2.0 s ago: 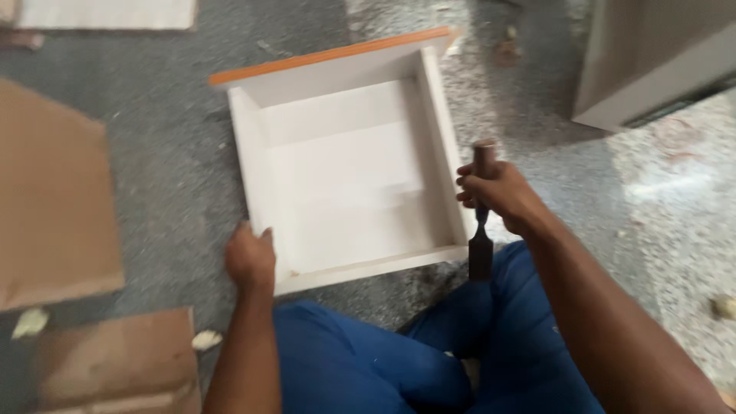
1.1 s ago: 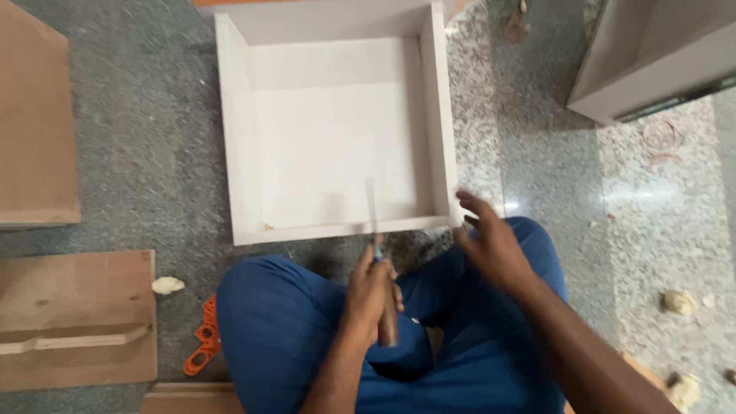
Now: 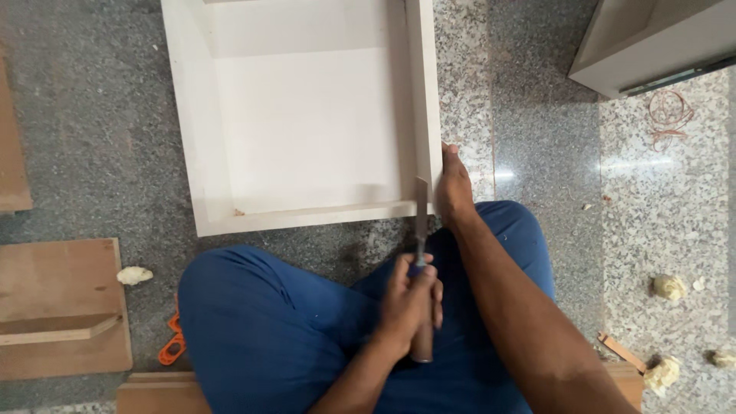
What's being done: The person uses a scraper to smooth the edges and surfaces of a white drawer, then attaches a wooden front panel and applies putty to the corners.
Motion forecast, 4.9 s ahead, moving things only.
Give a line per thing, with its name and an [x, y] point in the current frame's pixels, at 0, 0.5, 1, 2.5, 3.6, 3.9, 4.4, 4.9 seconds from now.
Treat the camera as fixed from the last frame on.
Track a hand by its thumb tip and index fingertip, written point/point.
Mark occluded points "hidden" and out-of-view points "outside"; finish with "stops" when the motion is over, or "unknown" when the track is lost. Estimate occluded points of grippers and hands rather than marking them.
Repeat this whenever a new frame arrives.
white drawer with wooden front panel: [308, 103] [305, 103] [303, 108] [307, 95] [307, 95] [330, 87] [309, 112] [309, 112]
wood-handled chisel scraper: [421, 267] [420, 269] [432, 228] [439, 260] [410, 226] [405, 232] [426, 271] [422, 258]
left hand: [433, 267]/[432, 254] [433, 267]/[414, 229] [442, 221]/[427, 190] [445, 263]/[435, 232] [423, 227]/[404, 195] [424, 242]/[399, 203] [433, 288]/[418, 252] [429, 268]/[421, 235]
right hand: [453, 147]/[428, 141] [450, 138]/[428, 132] [452, 141]/[434, 136] [430, 211]/[438, 206] [431, 158]/[462, 128] [437, 180]/[457, 145] [415, 224]/[434, 222] [419, 200]/[426, 204]

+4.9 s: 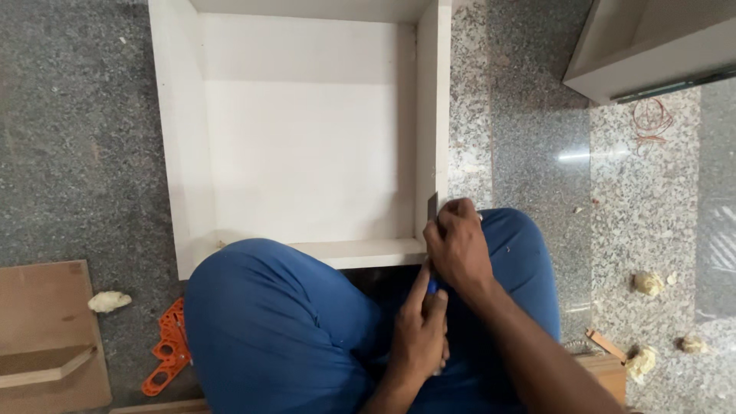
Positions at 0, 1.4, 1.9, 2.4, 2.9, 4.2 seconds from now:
wood-handled chisel scraper: [435, 283] [435, 163] [438, 125] [435, 111] [424, 80] [364, 269]
left hand: [444, 295]/[432, 258] [438, 172]/[431, 137] [441, 132]/[432, 98] [439, 117]/[432, 88] [432, 81]/[420, 55] [383, 261]/[376, 267]
right hand: [431, 222]/[437, 226] [433, 107]/[441, 113] [438, 67]/[446, 74] [435, 57]/[443, 71] [436, 22]/[445, 41] [424, 347]/[423, 274]

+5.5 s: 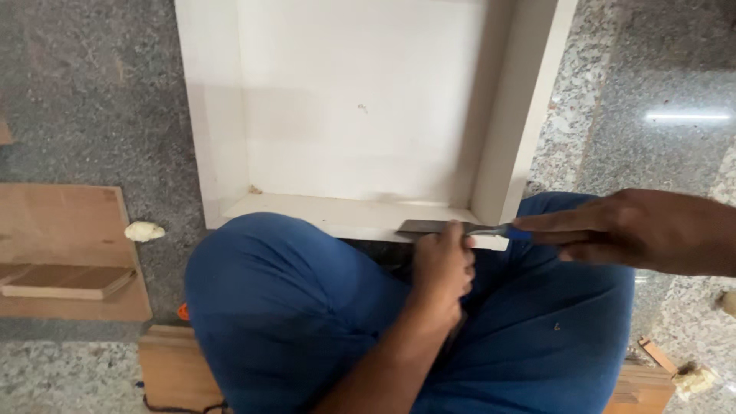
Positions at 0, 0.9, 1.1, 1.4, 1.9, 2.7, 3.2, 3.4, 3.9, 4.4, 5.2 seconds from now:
wood-handled chisel scraper: [506, 231] [418, 230] [413, 232] [423, 239] [338, 228] [314, 245] [329, 251] [344, 237] [401, 219] [421, 227] [352, 276]
left hand: [460, 223]/[472, 247] [386, 229]/[403, 249] [382, 227]/[402, 246] [372, 219]/[396, 241] [295, 218]/[322, 234] [308, 260]/[317, 247] [323, 271]/[338, 251] [352, 251]/[368, 236] [401, 232]/[415, 225] [426, 242]/[436, 233] [367, 295]/[359, 269]
right hand: [576, 267]/[525, 231] [464, 259]/[415, 224] [460, 264]/[425, 228] [472, 273]/[430, 236] [366, 255]/[343, 237] [353, 352]/[340, 284] [342, 289]/[350, 223] [363, 279]/[379, 211] [421, 270]/[448, 206] [444, 275]/[465, 215] [384, 403]/[383, 314]

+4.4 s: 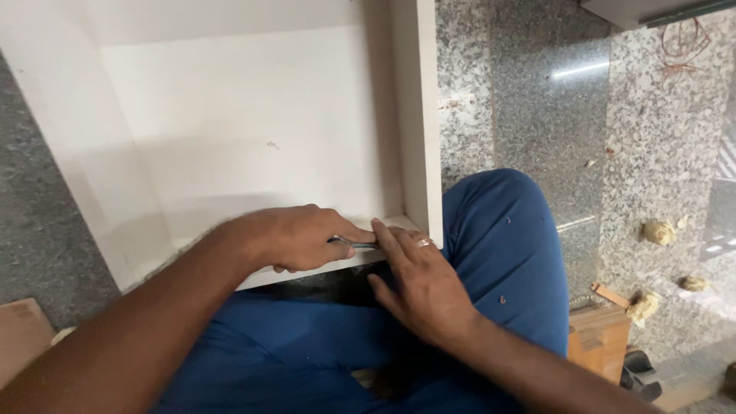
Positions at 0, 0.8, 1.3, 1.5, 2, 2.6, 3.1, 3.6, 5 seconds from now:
wood-handled chisel scraper: [339, 240] [263, 323] [272, 339] [330, 301] [318, 280] [355, 260] [344, 273] [348, 240] [352, 231]
orange plastic edge trimmer: [119, 368] [119, 368] [119, 368] [119, 368] [119, 368] [113, 346] outside [301, 376] [401, 207]
left hand: [346, 255]/[359, 242] [285, 325]/[277, 299] [247, 358]/[224, 336] [224, 403]/[192, 385] outside [150, 351]/[125, 341] [295, 364]/[255, 330] [327, 341]/[293, 312] outside
right hand: [369, 284]/[378, 221] outside/[307, 340] [302, 380]/[314, 342] [354, 348]/[364, 318] [331, 312]/[341, 285] [367, 297]/[375, 271] [327, 284]/[332, 255] [347, 255]/[349, 231] [404, 219]/[395, 201]

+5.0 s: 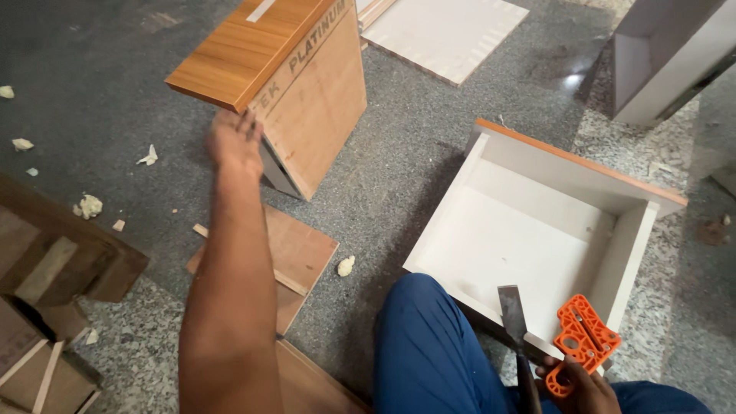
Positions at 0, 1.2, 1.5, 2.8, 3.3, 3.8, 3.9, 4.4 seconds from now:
wood-handled chisel scraper: [520, 351] [490, 351] [456, 338] hidden hidden hidden [491, 343] [512, 355]
orange plastic edge trimmer: [582, 340] outside outside outside outside outside outside [634, 337]
left hand: [227, 111]/[232, 105] [492, 318]/[474, 275] [453, 302]/[434, 263] unknown
right hand: [574, 360]/[565, 347] outside outside outside outside outside outside [637, 360]/[617, 358]

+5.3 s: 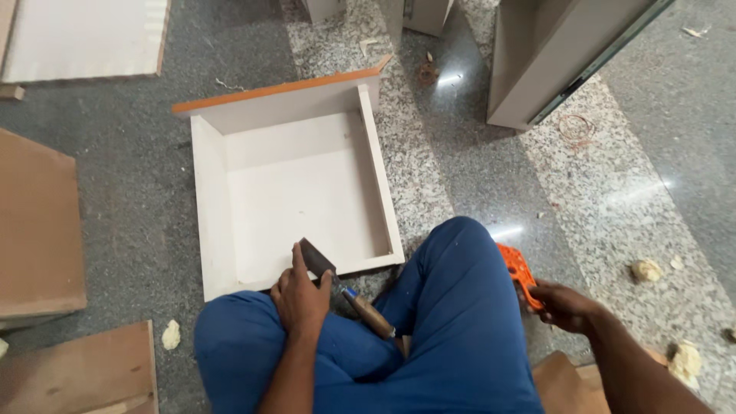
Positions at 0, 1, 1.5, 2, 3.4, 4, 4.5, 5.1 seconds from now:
white drawer with wooden front panel: [293, 190] [293, 190] [288, 180] [298, 167] [295, 166] [313, 186] stops
wood-handled chisel scraper: [346, 290] [327, 283] [382, 222] [415, 179] [359, 232] [295, 369] [296, 365] [289, 371]
left hand: [331, 273]/[293, 242] [302, 248]/[296, 252] [226, 271]/[209, 272] [254, 261]/[241, 267] [242, 235]/[221, 221] [282, 323]/[263, 314] [283, 325]/[255, 307] [277, 325]/[252, 311]
right hand: [538, 281]/[530, 283] [341, 313]/[339, 281] [376, 249]/[391, 233] [409, 200]/[425, 188] [346, 228]/[350, 233] [294, 359]/[281, 366] [297, 370]/[292, 352] [290, 369]/[284, 357]

